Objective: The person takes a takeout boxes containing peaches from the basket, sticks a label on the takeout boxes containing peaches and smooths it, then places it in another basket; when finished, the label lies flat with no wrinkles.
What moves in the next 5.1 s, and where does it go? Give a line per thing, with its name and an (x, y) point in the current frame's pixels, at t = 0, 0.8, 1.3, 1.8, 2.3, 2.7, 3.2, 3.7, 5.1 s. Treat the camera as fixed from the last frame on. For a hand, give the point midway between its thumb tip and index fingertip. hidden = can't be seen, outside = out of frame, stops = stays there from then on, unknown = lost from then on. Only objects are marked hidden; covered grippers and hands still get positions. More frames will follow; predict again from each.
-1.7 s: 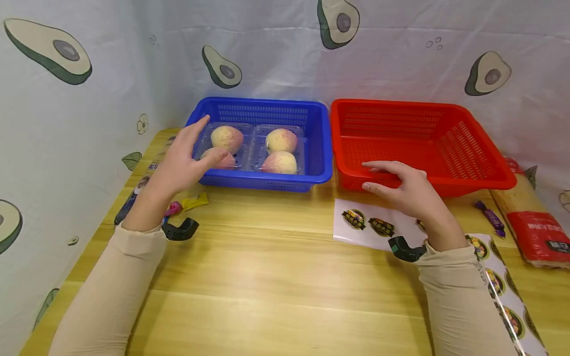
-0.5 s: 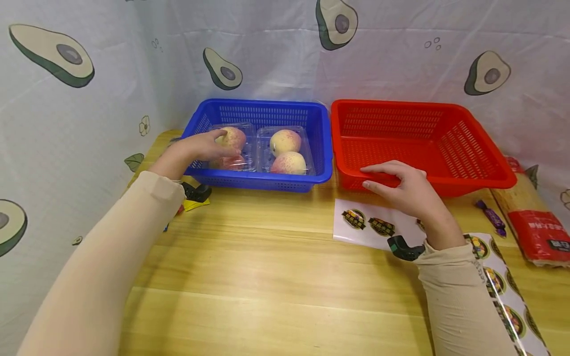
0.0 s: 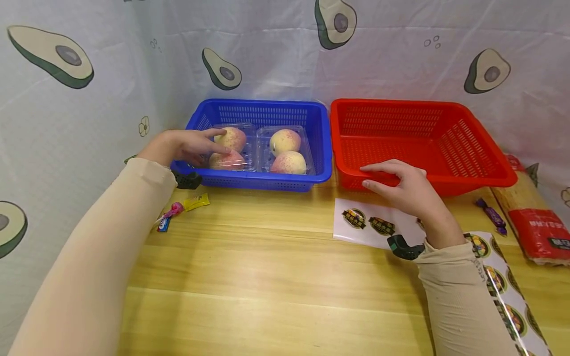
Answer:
clear plastic box of two peaches: (230, 147) (233, 143) (233, 144) (240, 118) (294, 227) (290, 248) (286, 238) (285, 233) (286, 232)
left hand: (238, 140) (247, 135) (245, 130) (240, 99) (295, 199) (291, 223) (282, 212) (281, 221) (279, 230)
right hand: (375, 178) (375, 177) (375, 177) (376, 178) (376, 178) (375, 177) (374, 176) (375, 178) (364, 214)

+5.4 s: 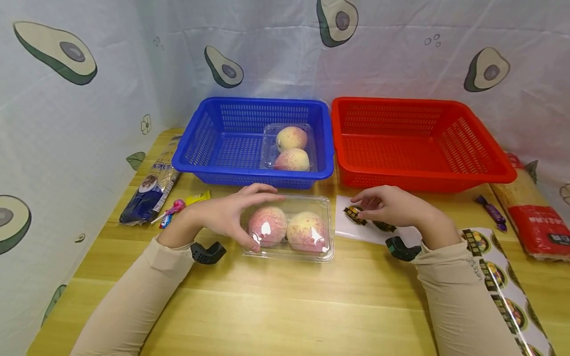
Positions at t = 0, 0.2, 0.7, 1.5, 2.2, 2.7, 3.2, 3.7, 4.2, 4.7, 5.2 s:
black and gold sticker label: (354, 215) (355, 214) (355, 215) (354, 212) (290, 220) stops
right hand: (367, 212) (367, 213) (367, 212) (366, 209) (302, 217) (300, 220) (300, 218) (296, 219) (296, 221) (309, 221) (302, 222)

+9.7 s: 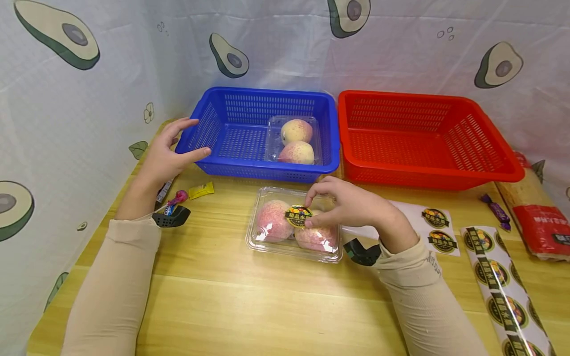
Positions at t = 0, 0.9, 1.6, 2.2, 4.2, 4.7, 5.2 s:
clear plastic box of two peaches: (296, 224) (295, 230) (292, 251) (292, 274) hidden hidden (373, 142)
black and gold sticker label: (298, 217) (299, 221) (295, 244) (293, 268) hidden hidden (378, 137)
right hand: (319, 219) (311, 216) (301, 222) (302, 250) unknown

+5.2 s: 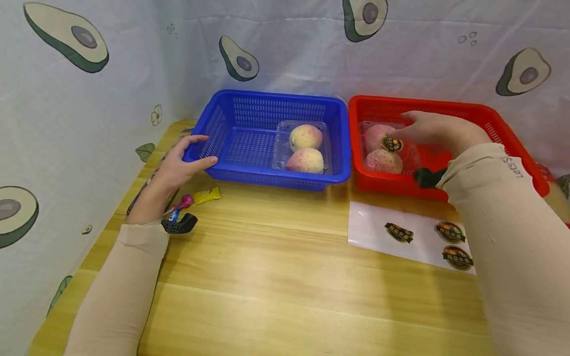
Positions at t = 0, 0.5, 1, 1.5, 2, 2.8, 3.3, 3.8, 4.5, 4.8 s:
clear plastic box of two peaches: (304, 147) (304, 147) (304, 147) (304, 147) (304, 147) (307, 148) (308, 147) (305, 144) (323, 152) (330, 222)
left hand: (220, 146) (220, 146) (219, 146) (219, 136) (291, 119) (301, 127) (303, 131) (318, 115) (326, 116) (333, 184)

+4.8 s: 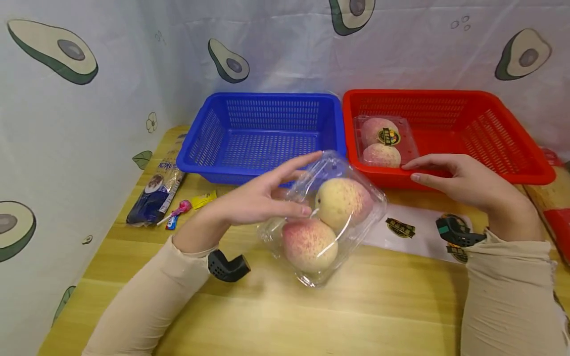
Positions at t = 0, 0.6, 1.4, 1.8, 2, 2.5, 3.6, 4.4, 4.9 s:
clear plastic box of two peaches: (322, 219) (299, 244) (302, 235) (300, 231) stops
black and gold sticker label: (400, 227) (400, 227) (400, 227) (400, 227) (400, 227) (399, 226) (401, 220) (310, 213) (307, 216)
left hand: (324, 180) (308, 207) (294, 228) (298, 225) (296, 224) (297, 224) (298, 223) (303, 222) (304, 222)
right hand: (423, 175) (422, 174) (421, 174) (405, 198) (403, 213) (412, 226) (408, 219) (324, 215) (317, 218)

